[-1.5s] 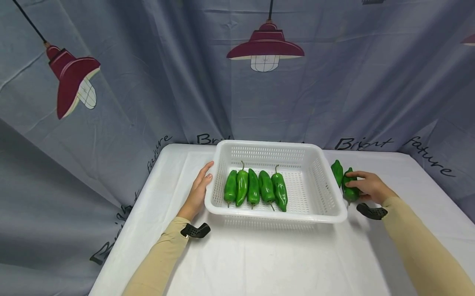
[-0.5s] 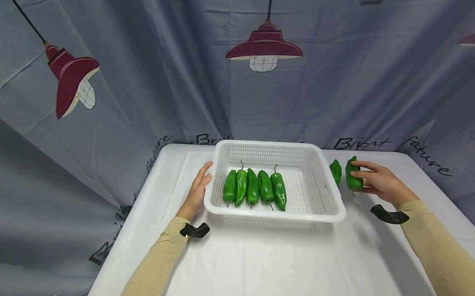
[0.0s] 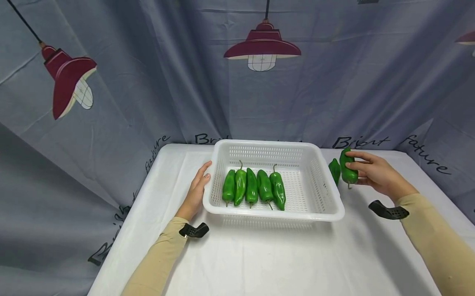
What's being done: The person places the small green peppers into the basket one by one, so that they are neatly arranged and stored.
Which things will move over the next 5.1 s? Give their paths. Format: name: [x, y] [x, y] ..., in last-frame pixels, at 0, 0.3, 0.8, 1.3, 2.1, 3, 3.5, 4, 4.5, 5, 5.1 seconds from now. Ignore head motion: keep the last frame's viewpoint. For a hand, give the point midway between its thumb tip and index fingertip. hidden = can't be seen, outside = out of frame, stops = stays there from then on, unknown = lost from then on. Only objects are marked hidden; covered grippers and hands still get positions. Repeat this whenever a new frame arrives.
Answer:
small green pepper: [348, 167] [341, 163] [325, 163] [311, 165] [296, 176] [292, 180] [288, 180] [287, 185] stops
right hand: [349, 158] [342, 154] [326, 155] [312, 158] [296, 170] [291, 174] [288, 176] [289, 180] [290, 181] [290, 178] [291, 176]

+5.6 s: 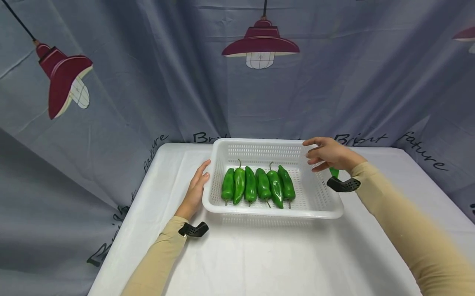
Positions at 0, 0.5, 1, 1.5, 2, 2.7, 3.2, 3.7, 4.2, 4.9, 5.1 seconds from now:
small green pepper: [334, 171] [334, 171] [334, 171] [334, 171] [334, 171] [333, 169] [334, 171] [337, 173] [340, 164] [327, 155] [319, 156]
right hand: [310, 149] [347, 143] [356, 156] [349, 165] [344, 167] [335, 167] [336, 170] [340, 169] [345, 158] [331, 149] [323, 150]

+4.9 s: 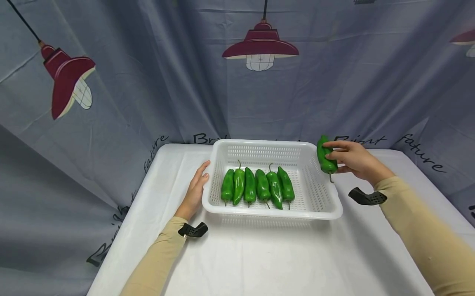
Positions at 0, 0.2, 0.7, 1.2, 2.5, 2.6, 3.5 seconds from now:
small green pepper: [326, 156] [317, 157] [303, 166] [294, 175] [293, 194] [293, 194] [298, 191]
right hand: [330, 150] [322, 152] [305, 162] [297, 171] [294, 186] [294, 187] [321, 157]

